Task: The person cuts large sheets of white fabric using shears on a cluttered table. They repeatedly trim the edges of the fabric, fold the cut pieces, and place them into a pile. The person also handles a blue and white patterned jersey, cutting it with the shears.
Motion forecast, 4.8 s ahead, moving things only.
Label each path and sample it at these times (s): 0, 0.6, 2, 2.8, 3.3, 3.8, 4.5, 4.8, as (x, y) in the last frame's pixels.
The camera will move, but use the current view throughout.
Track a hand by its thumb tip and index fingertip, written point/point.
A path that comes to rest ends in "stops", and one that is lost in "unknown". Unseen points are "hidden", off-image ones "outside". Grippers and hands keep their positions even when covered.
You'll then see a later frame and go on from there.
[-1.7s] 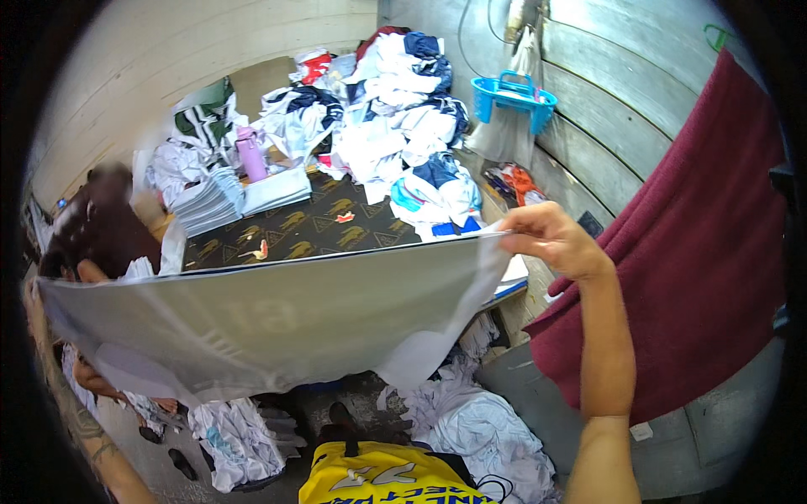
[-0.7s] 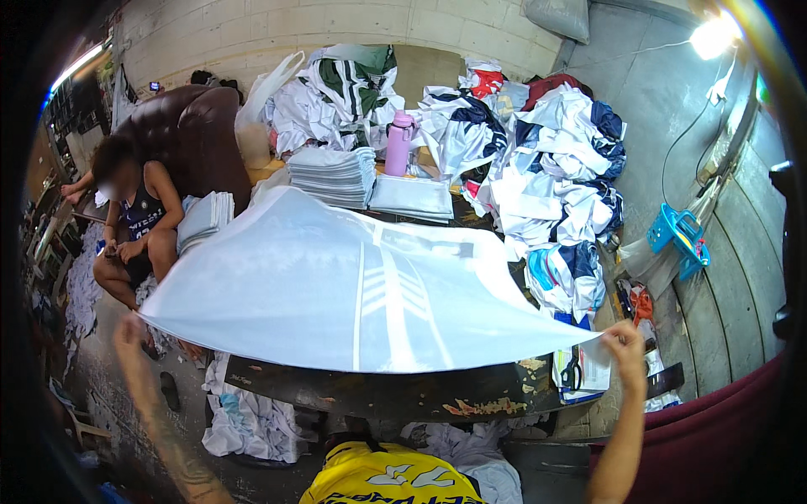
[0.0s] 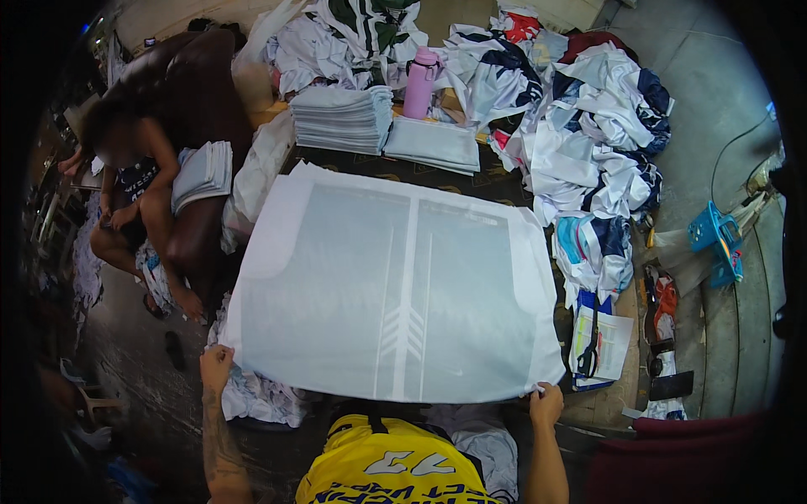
grey and white printed fabric sheet: (397, 290) (387, 278) (434, 282) (446, 300) (454, 304) (460, 312) (447, 297) (453, 284)
large green-handled shears: (590, 346) (590, 346) (590, 346) (575, 375) (499, 465) (488, 422) (506, 380) (522, 361)
left hand: (230, 346)/(227, 347) (298, 205)/(300, 190) (480, 225)/(482, 214) (474, 399)/(474, 393) (478, 393)/(480, 386) (473, 404)/(483, 389) (467, 408)/(478, 395) (485, 354)/(492, 343)
right hand: (536, 389)/(541, 386) (480, 296)/(486, 279) (542, 323)/(552, 302) (555, 387)/(555, 394) (480, 490)/(485, 489) (461, 449)/(464, 456) (483, 400)/(483, 417) (509, 386)/(512, 411)

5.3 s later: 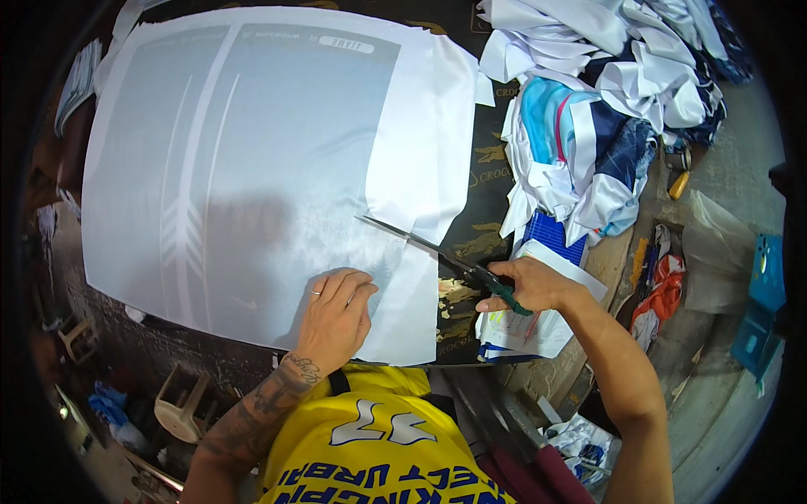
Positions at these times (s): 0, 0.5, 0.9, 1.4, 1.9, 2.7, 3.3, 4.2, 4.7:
grey and white printed fabric sheet: (258, 183) (263, 191) (258, 170) (260, 146) (257, 150) (238, 123) (251, 116) (229, 137) (211, 135)
large green-handled shears: (456, 262) (440, 286) (406, 309) (356, 251) (370, 171) (428, 113) (445, 62) (373, 40) (308, 30)
left hand: (358, 308)/(368, 287) (347, 322)/(360, 305) (318, 329)/(333, 319) (312, 334)/(326, 320) (312, 336)/(328, 328) (331, 86)/(336, 72) (379, 116)/(383, 80) (391, 118)/(393, 85) (366, 107)/(369, 84)
right hand: (479, 313)/(498, 296) (446, 340)/(471, 333) (387, 357)/(420, 365) (320, 314)/(335, 330) (326, 223)/(345, 265) (419, 155)/(435, 195) (486, 103)/(499, 99) (403, 72)/(446, 61) (335, 56)/(382, 41)

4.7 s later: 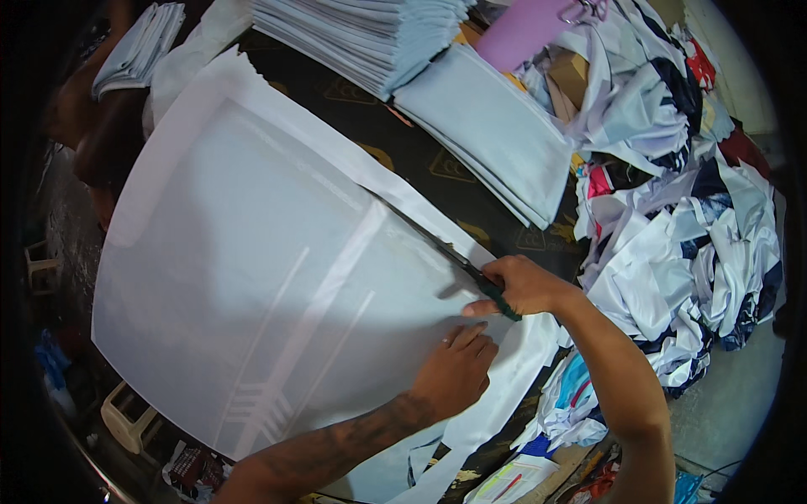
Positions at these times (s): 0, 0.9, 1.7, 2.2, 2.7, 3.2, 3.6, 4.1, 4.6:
grey and white printed fabric sheet: (296, 296) (287, 288) (307, 292) (345, 292) (328, 372) (324, 381) (328, 357) (262, 415) (291, 401)
large green-handled shears: (451, 255) (370, 194) (305, 136) (497, 474) (334, 491) (264, 469) (235, 440) (221, 460) (165, 358)
white fabric offcut: hidden hidden hidden (190, 234) (176, 289) (175, 311) (184, 290) (147, 289) (184, 271)
left hand: (472, 368)/(482, 347) (357, 426)/(364, 416) (401, 479)/(407, 470) (487, 433)/(509, 399) (225, 421)/(229, 404) (242, 446)/(247, 444) (241, 447)/(245, 446) (141, 327)/(141, 312) (183, 321)/(176, 292)
right hand: (470, 314)/(507, 300) (377, 260)/(441, 247) (310, 195)/(366, 180) (460, 490)/(470, 499) outside (258, 498)/(277, 498) (228, 466)/(251, 474) (206, 484)/(221, 496) (130, 353)/(121, 349)

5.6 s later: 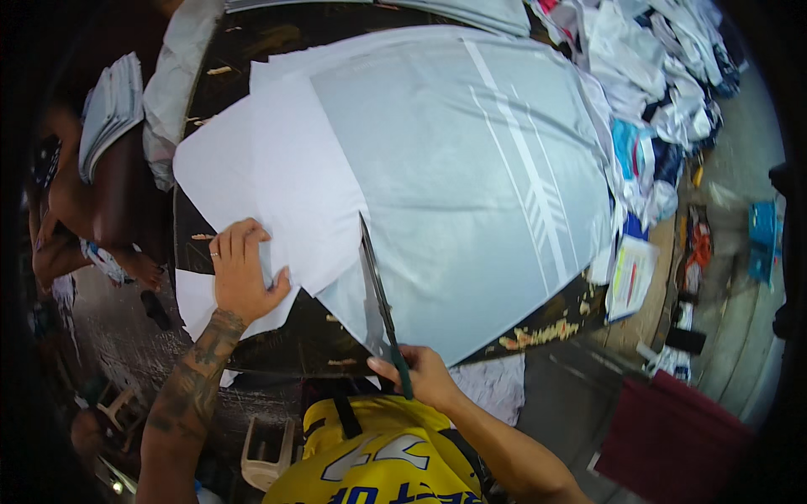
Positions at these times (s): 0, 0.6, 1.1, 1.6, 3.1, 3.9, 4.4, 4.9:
grey and white printed fabric sheet: (441, 189) (437, 184) (439, 193) (484, 182) (404, 233) (403, 209) (419, 234) (420, 249)
large green-handled shears: (383, 309) (377, 228) (340, 149) (508, 283) (538, 368) (498, 378) (482, 399) (457, 382)
white fabric offcut: (265, 183) (257, 179) (259, 185) outside hidden hidden hidden hidden
left hand: (280, 271)/(263, 235) (284, 281)/(264, 248) (290, 291)/(271, 261) outside (396, 306)/(387, 268) (534, 170)/(545, 140) (387, 353)/(384, 345) (416, 370)/(426, 354)
right hand: (368, 358)/(386, 373) (373, 287)/(403, 304) (334, 208)/(371, 233) (487, 333)/(488, 350) (525, 393)/(524, 403) (483, 420)/(491, 421) (481, 433)/(483, 422) (439, 416)/(442, 416)

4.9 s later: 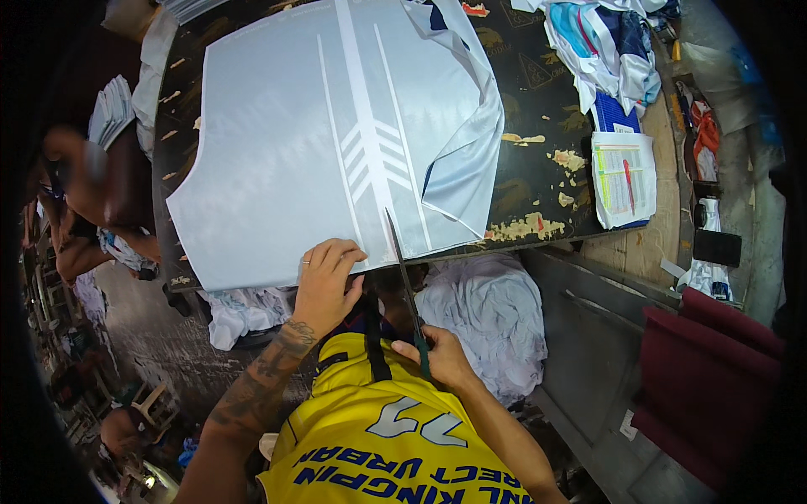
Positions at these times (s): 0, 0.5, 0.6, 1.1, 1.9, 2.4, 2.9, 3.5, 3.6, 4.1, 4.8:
grey and white printed fabric sheet: (334, 145) (336, 140) (338, 135) (338, 122) (334, 120) (340, 136) (444, 85) (114, 294) (119, 251) (300, 147) (295, 169)
large green-handled shears: (410, 296) (397, 248) (397, 244) (377, 161) (354, 52) (522, 143) (565, 173) stops
left hand: (358, 281)/(362, 258) (357, 290)/(362, 263) (356, 294)/(361, 266) (348, 300)/(357, 282) (350, 289)/(360, 284) (353, 16)/(345, 2) outside unknown
right hand: (396, 343)/(411, 348) (384, 306)/(405, 322) (380, 297)/(404, 318) (354, 211)/(383, 246) (334, 74)/(362, 117) (494, 171)/(521, 188) (462, 154)/(509, 115) (326, 419)/(288, 393) (289, 356)/(289, 334) (379, 260)/(393, 247) (442, 235)/(441, 220)

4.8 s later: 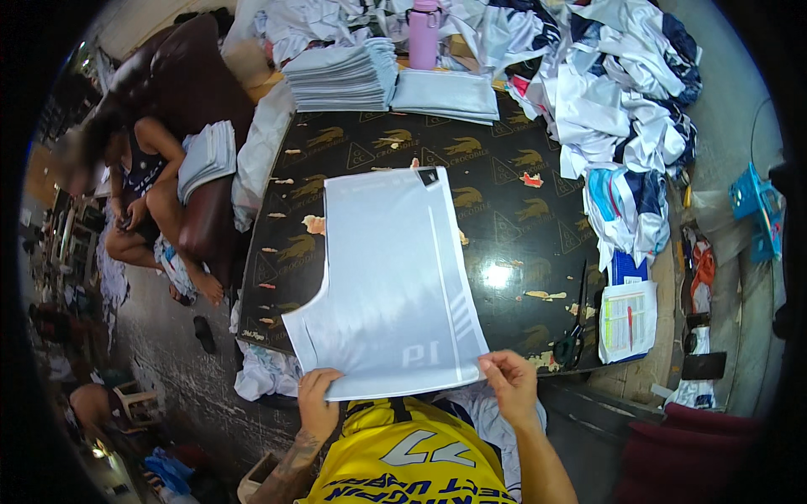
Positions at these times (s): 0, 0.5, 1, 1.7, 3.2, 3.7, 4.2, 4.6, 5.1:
grey and white printed fabric sheet: (385, 290) (396, 293) (395, 267) (524, 218) (345, 66) stops
stack of printed papers with red pen: (628, 320) (628, 320) (628, 320) (628, 320) (628, 320) (628, 320) (628, 315) (623, 305) (605, 306)
left hand: (336, 387)/(339, 373) (324, 278)/(326, 269) (384, 233)/(381, 209) (429, 235)/(442, 221) (301, 69)/(291, 63) (364, 69)/(360, 62) (487, 243)/(499, 209) (493, 294)/(498, 262) (494, 303)/(485, 266)
right hand: (482, 360)/(482, 350) (450, 244)/(446, 239) (489, 284)/(498, 282) (559, 313)/(565, 299) (376, 56)/(393, 45) (525, 248)/(543, 231) (604, 321)/(625, 312) (608, 294)/(625, 289) (664, 140)/(667, 150)

